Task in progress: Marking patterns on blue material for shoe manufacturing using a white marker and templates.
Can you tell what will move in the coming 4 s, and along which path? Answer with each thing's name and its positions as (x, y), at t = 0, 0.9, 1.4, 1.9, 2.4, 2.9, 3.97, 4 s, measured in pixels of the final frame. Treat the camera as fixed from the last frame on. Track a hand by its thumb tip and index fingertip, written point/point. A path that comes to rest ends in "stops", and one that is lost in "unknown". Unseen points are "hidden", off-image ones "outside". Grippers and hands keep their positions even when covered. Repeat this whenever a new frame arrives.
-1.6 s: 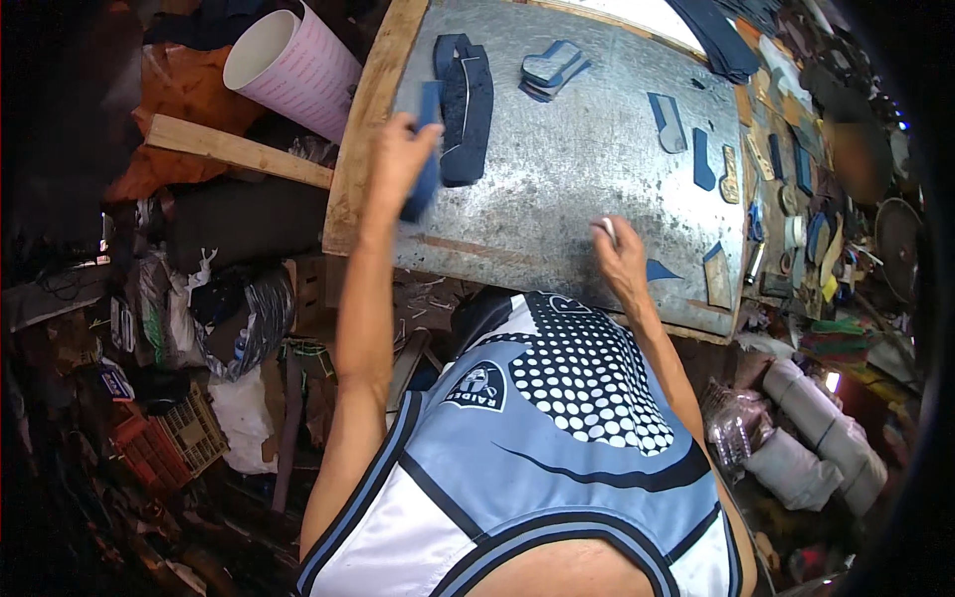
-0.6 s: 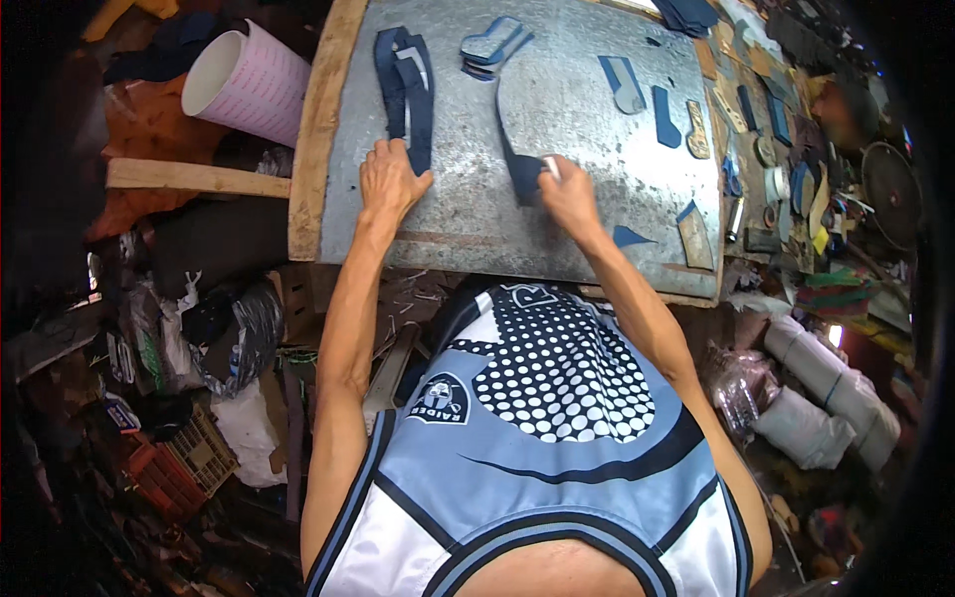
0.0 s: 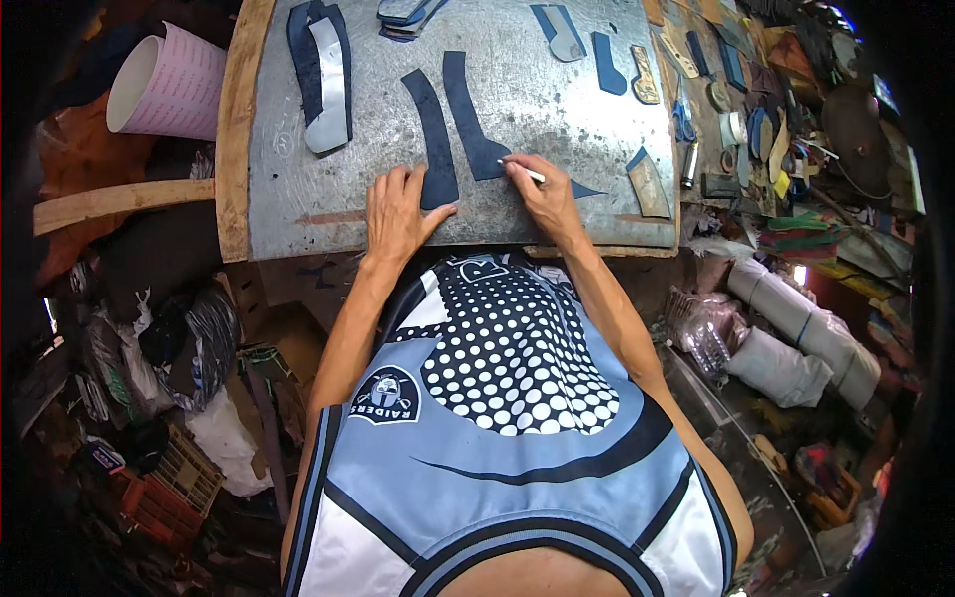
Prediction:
white marker: (530, 173) (486, 187) (473, 195) (521, 161) (512, 152) (490, 175) (487, 212) (490, 209)
curved blue fabric piece: (466, 119) (466, 119) (466, 119) (466, 119) (467, 118) (430, 132) (391, 161) (390, 157)
curved blue fabric piece: (436, 140) (439, 137) (439, 137) (439, 137) (435, 125) (406, 126) hidden hidden
left hand: (450, 208)/(421, 170) (445, 204)/(424, 172) (443, 207)/(425, 175) (448, 204)/(427, 172) (461, 197)/(448, 167) (408, 183)/(420, 185) (381, 130)/(419, 132) (382, 127)/(422, 129)
right hand: (514, 164)/(510, 160) (472, 182)/(469, 181) (456, 188)/(453, 187) (493, 153)/(503, 156) (495, 155)/(508, 145) (460, 177)/(461, 171) (456, 223)/(451, 181) (461, 215)/(460, 178)

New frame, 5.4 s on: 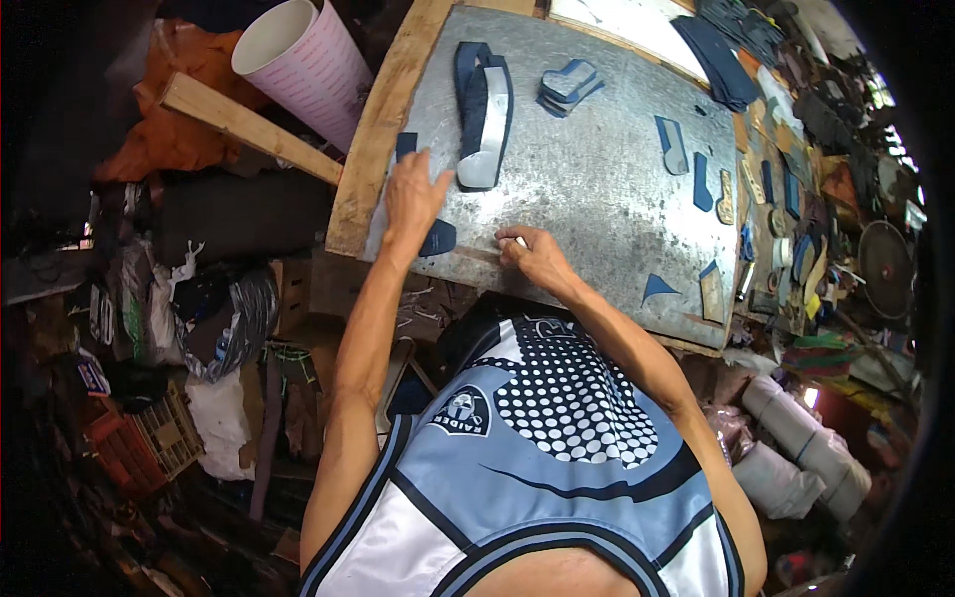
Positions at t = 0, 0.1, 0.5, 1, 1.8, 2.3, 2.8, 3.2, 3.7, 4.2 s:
white marker: (521, 242) (522, 247) (560, 248) (560, 247) (558, 247) (554, 248) (556, 235) (510, 157) (525, 164) (532, 166)
curved silver metal template: (494, 128) (494, 128) (494, 135) (438, 94) (392, 87) stops
curved blue fabric layers: hidden hidden hidden (476, 115) (476, 115) (476, 115) (477, 112) (492, 118) (501, 120) (513, 127)
left hand: (445, 170)/(422, 145) (466, 176)/(444, 152) (448, 167)/(446, 162) (406, 136)/(406, 129) (465, 162)/(433, 145) (471, 173)/(433, 143) (460, 157)/(459, 155) (469, 163)/(463, 155) (472, 160)/(466, 161) (471, 141)/(458, 140)
right hand: (503, 244)/(498, 238) (507, 248)/(502, 243) (540, 245)/(532, 245) (543, 245)/(535, 246) (541, 245)/(534, 246) (536, 247)/(528, 248) (536, 230)/(526, 229) (489, 162)/(496, 157) (506, 161)/(505, 161) (515, 163)/(512, 160)

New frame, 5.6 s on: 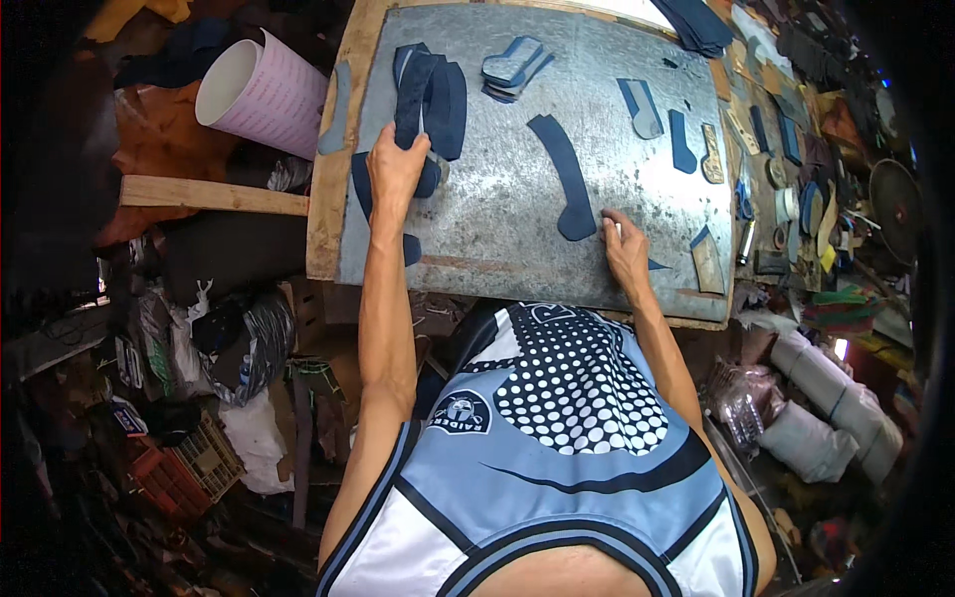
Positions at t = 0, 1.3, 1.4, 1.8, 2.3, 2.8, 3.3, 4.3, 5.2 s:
white marker: (616, 227) (597, 231) (597, 231) (601, 235) (604, 235) (602, 239) (622, 251) (570, 221) (570, 227)
curved dark navy fabric layers: (410, 101) (507, 174) (507, 174) (507, 174) (507, 174) (507, 174) (505, 162) (512, 178) (511, 171)
left hand: (423, 136)/(391, 125) (569, 242)/(568, 210) (568, 242)/(566, 211) (568, 241)/(567, 212) (564, 214)/(561, 206) (564, 210)/(562, 206) (543, 211)/(544, 195) (516, 238)/(512, 212) (516, 207)/(508, 197)
right hand: (609, 221)/(606, 213) (586, 227)/(582, 222) (585, 226)/(581, 221) (589, 229)/(585, 226) (595, 229)/(588, 227) (590, 233)/(587, 228) (602, 242)/(596, 239) (552, 220)/(546, 223) (555, 221)/(553, 228)

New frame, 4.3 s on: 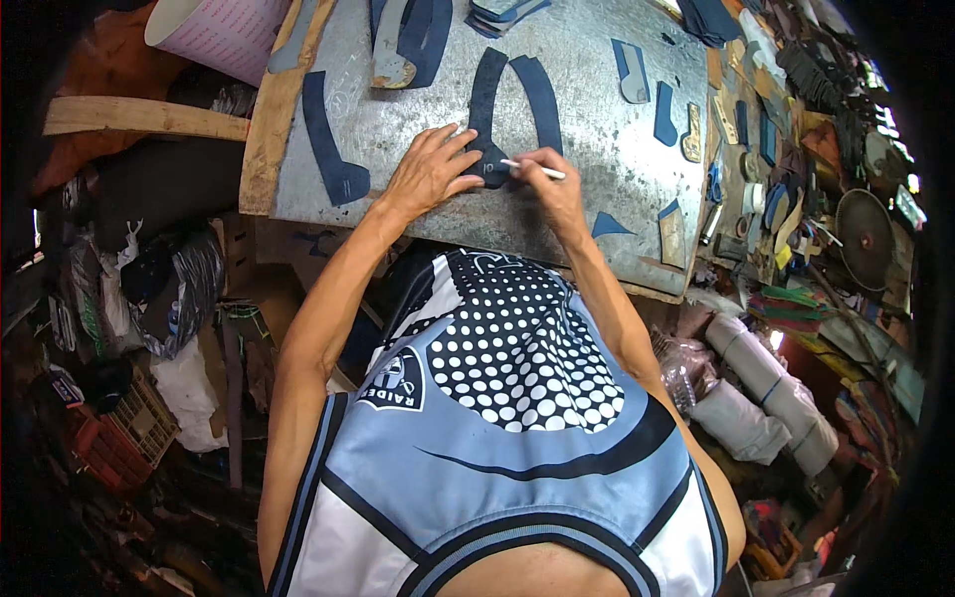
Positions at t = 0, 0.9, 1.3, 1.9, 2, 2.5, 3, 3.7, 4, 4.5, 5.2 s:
white marker: (540, 170) (540, 177) (548, 185) (528, 164) (534, 181) (575, 202) (580, 198) (576, 191) (577, 189) (582, 188) (518, 173)
curved blue fabric layers: (545, 113) (545, 113) (548, 117) (536, 112) (537, 108) (515, 154) (504, 146) (507, 149) (508, 143) (523, 155) hidden
curved dark navy fabric layers: (482, 116) (482, 109) (481, 109) (502, 113) (511, 120) (478, 153) (494, 153) (500, 156) (499, 153) (518, 163) (425, 150)
left hand: (477, 181)/(476, 152) (482, 147)/(474, 136) (493, 182)/(487, 145) (507, 181)/(503, 155) (502, 186)/(506, 156) (533, 177)/(552, 154) (548, 183)/(566, 155) (553, 181)/(574, 150) (555, 178)/(576, 149) (472, 153)/(498, 136) (382, 133)/(381, 111)
right hand: (521, 167)/(513, 169) (524, 168)/(519, 175) (536, 184)/(552, 161) (516, 167)/(519, 152) (521, 175)/(526, 154) (572, 198)/(591, 172) (572, 190)/(594, 170) (573, 184)/(588, 165) (574, 185)/(586, 165) (576, 183)/(582, 167) (489, 170)/(481, 174)

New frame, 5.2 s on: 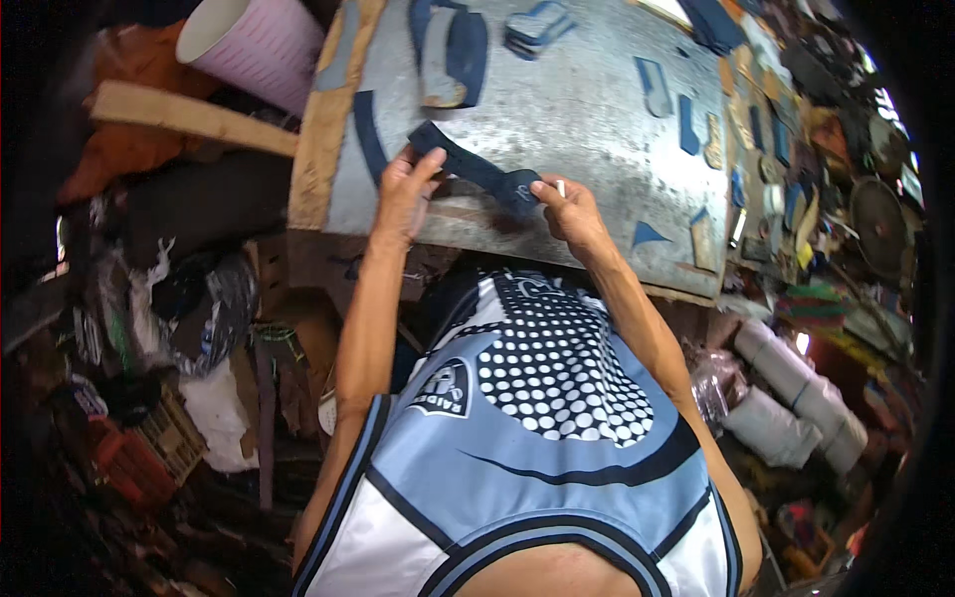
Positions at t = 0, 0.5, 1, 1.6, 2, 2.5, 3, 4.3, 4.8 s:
white marker: (561, 188) (475, 176) (442, 190) (437, 185) (434, 186) (424, 210) (410, 217) (519, 181) (512, 156)
curved dark navy fabric layers: (475, 169) (378, 167) (377, 155) (383, 159) (383, 158) (387, 172) (381, 176) (363, 131) (363, 131)
worn gray curved template: (434, 60) (434, 60) (434, 60) (434, 60) (434, 60) (434, 60) (434, 60) (345, 39) (343, 48)
left hand: (434, 152)/(431, 131) (344, 129)/(356, 121) (362, 101)/(362, 93) (371, 103)/(355, 92) (371, 101)/(355, 90) (384, 113)/(348, 85) (369, 117)/(340, 96) (335, 76)/(328, 70) (418, 74)/(397, 75)
right hand: (534, 186)/(526, 190) (450, 183)/(446, 192) (418, 201)/(423, 193) (423, 196)/(424, 184) (418, 205)/(427, 177) (415, 219)/(425, 188) (407, 221)/(412, 186) (502, 181)/(505, 166) (495, 160)/(504, 140)

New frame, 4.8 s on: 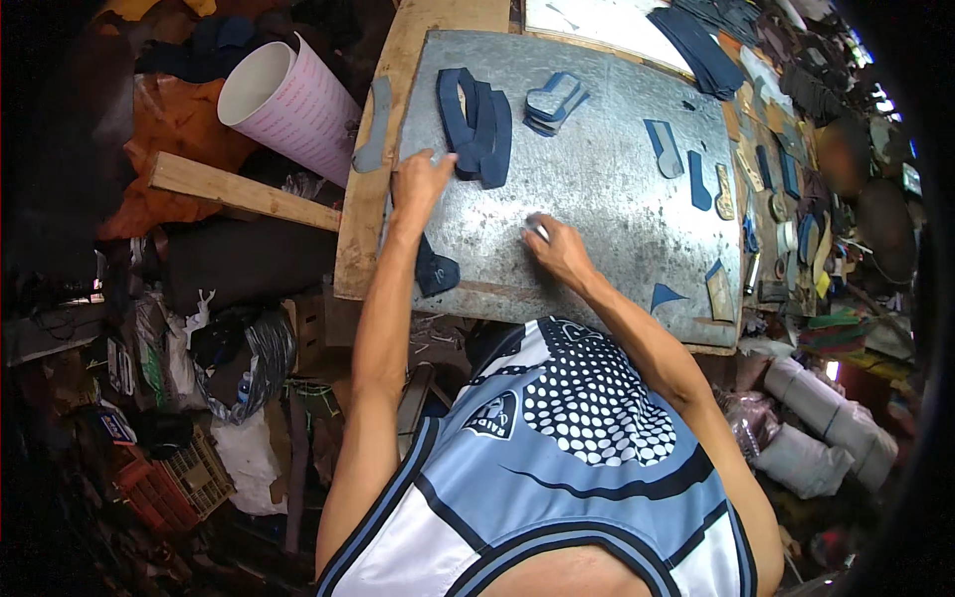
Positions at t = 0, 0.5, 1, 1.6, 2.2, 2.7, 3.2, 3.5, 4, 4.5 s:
white marker: (539, 230) (516, 147) (484, 162) (493, 152) (500, 141) (494, 151) (508, 144) (514, 140) (529, 148) (506, 165)
pile of long blue fabric pieces: (476, 127) (474, 122) (464, 115) (466, 113) (467, 111) (463, 111) (467, 117) (468, 118) (468, 121) (470, 127)
left hand: (449, 154)/(430, 153) (470, 158)/(444, 151) (451, 159)/(451, 153) (454, 159)/(452, 148) (463, 153)/(447, 143) (454, 144)/(452, 141) (460, 146)/(443, 141) (441, 154)/(433, 145) (459, 163)/(450, 156) (455, 164)/(448, 159)
right hand: (523, 235)/(531, 214) (510, 154)/(510, 130) (473, 170)/(482, 143) (483, 153)/(488, 138) (490, 147)/(491, 135) (478, 157)/(488, 139) (486, 149)/(486, 154) (493, 148)/(492, 150) (502, 155)/(501, 156) (492, 170)/(492, 172)

